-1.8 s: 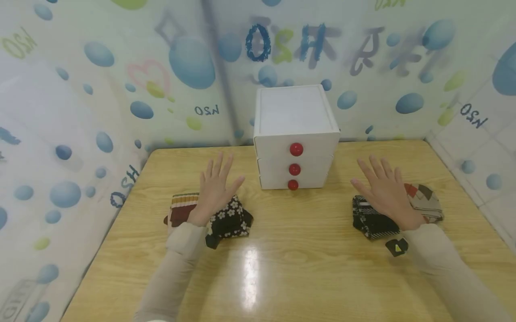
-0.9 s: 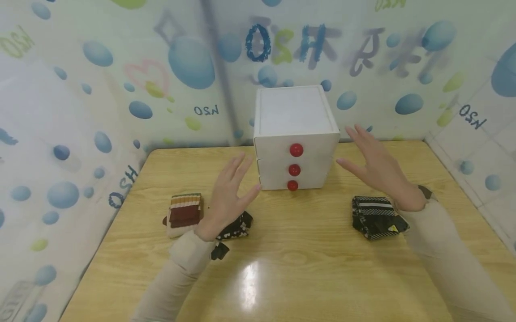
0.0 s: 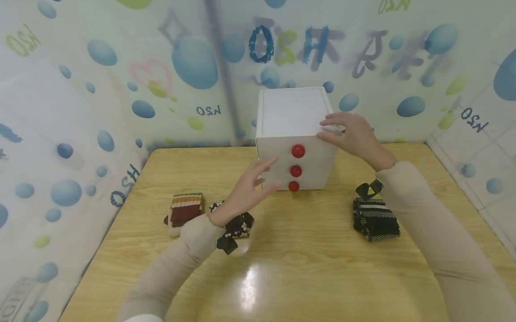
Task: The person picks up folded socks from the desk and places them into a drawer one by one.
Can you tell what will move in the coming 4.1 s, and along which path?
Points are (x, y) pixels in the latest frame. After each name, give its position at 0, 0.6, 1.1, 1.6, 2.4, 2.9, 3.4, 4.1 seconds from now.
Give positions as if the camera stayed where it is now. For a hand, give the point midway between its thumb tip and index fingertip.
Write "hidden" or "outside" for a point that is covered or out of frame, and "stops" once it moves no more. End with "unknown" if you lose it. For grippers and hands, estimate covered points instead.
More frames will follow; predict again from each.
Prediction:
left hand: (275, 170) (288, 172) (289, 163) (288, 153) (298, 151) (297, 152) (297, 153) (298, 163)

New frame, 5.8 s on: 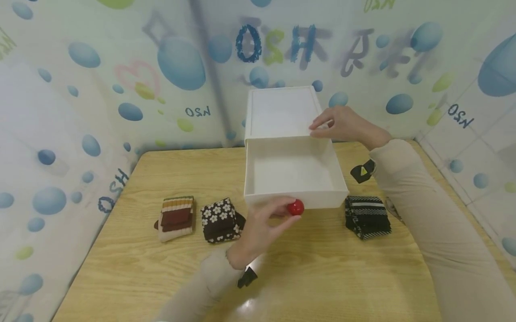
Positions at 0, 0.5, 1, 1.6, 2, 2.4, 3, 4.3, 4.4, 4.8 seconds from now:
left hand: (294, 211) (294, 218) (294, 220) (288, 222) (261, 227) (223, 215) (171, 192) (158, 200) (158, 201) (159, 204)

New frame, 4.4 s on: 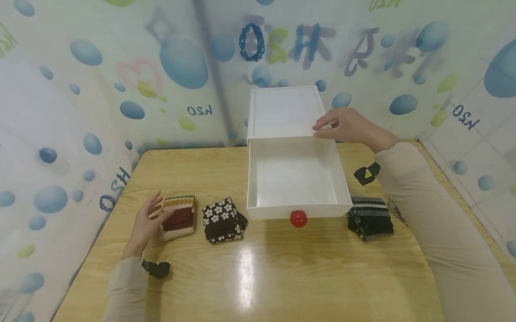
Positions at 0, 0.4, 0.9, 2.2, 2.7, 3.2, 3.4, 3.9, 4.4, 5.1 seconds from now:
maroon striped folded socks: (178, 217) (178, 217) (179, 217) (180, 217) (179, 217) (178, 217) (178, 216) (177, 211) (176, 202) (187, 191)
left hand: (160, 200) (161, 204) (164, 205) (166, 204) (169, 208) (167, 208) (165, 206) (164, 203) (162, 194) (169, 183)

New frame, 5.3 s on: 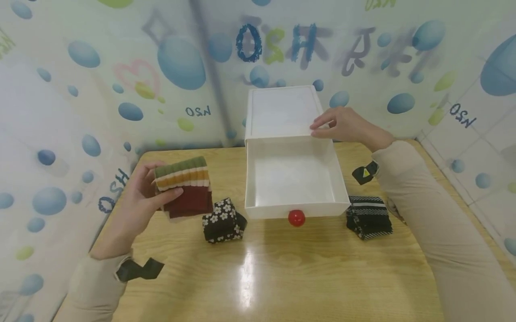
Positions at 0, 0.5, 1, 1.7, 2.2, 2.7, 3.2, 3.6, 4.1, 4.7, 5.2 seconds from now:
maroon striped folded socks: (184, 188) (212, 168) (254, 162) (295, 163) (304, 170) (318, 172) (315, 167) (315, 167) (312, 169) (311, 174) (311, 174)
left hand: (170, 178) (199, 155) (241, 148) (287, 145) (297, 153) (310, 154) (309, 149) (309, 148) (312, 149) (312, 150) (311, 125)

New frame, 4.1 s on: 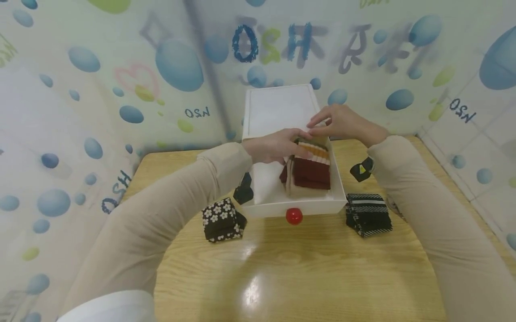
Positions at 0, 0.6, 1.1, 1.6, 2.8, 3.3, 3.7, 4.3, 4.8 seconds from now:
left hand: (308, 148) (307, 148) (304, 124) (295, 138) (214, 180) (213, 189) (209, 194) (212, 205) (212, 207)

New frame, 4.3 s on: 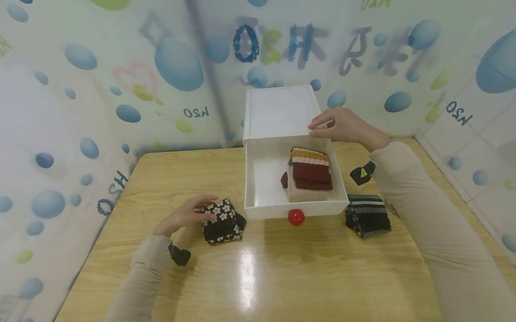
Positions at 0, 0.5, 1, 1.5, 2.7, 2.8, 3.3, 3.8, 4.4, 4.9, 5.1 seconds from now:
dark floral folded socks: (223, 221) (222, 221) (222, 221) (221, 221) (221, 218) (221, 218) (217, 212) (202, 198) (191, 180) (206, 171) (219, 168)
left hand: (211, 206) (211, 208) (213, 210) (213, 211) (213, 209) (213, 209) (208, 203) (189, 189) (176, 170) (192, 157) (206, 153)

